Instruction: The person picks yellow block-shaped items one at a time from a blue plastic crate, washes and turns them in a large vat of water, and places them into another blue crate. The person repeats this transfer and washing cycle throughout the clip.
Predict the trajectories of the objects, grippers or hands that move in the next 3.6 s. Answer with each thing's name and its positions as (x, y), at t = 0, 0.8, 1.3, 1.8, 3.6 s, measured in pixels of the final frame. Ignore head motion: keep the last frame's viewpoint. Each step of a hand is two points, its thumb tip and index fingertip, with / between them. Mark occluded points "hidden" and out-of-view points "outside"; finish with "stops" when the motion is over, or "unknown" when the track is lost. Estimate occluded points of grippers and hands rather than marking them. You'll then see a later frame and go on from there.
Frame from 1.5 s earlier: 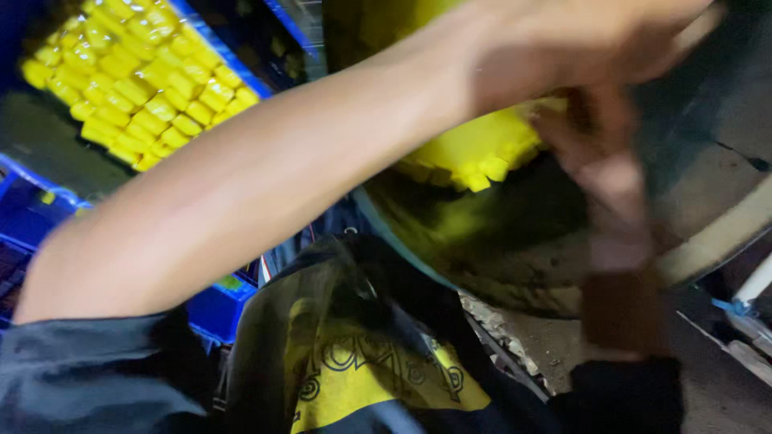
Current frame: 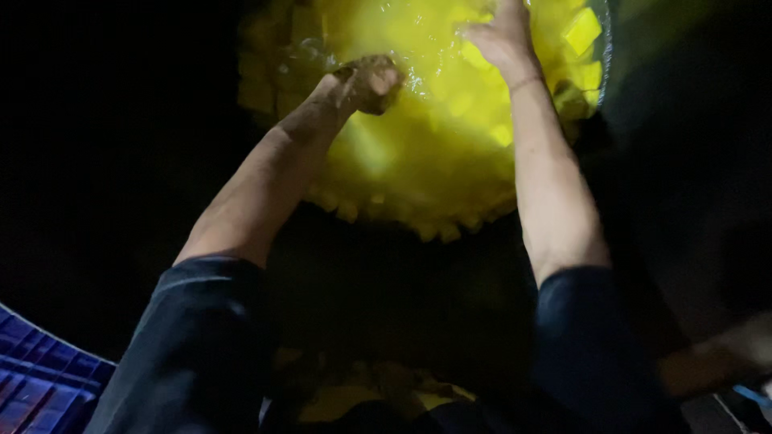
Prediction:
stack of yellow tofu blocks: hidden (449, 54) (300, 88) (68, 140) hidden
left hand: (401, 98)/(399, 71) (425, 13)/(452, 0) unknown

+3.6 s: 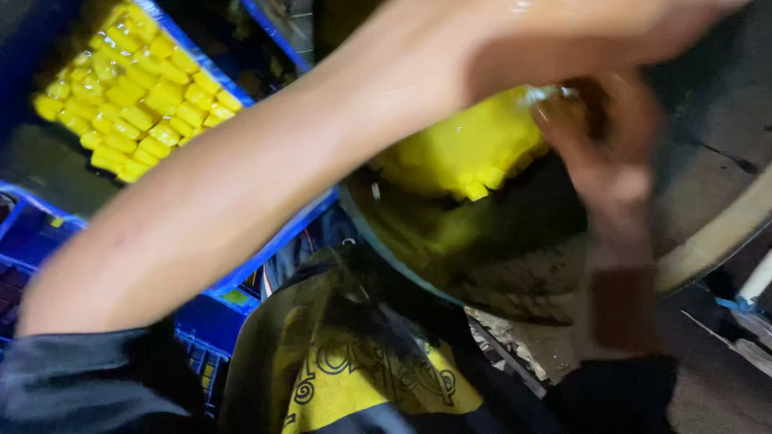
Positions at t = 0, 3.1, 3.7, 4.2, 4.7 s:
stack of yellow tofu blocks: hidden (196, 40) (128, 86) hidden hidden
small handful of yellow tofu blocks: hidden (206, 216) (67, 92) hidden hidden
left hand: (565, 89)/(604, 33) (128, 20)/outside (139, 89)/(141, 75) (185, 122)/(132, 113) (519, 89)/(538, 43)
right hand: (562, 129)/(578, 71) (222, 243)/(193, 175) (54, 100)/(48, 83) (44, 81)/(67, 67) (524, 187)/(520, 130)

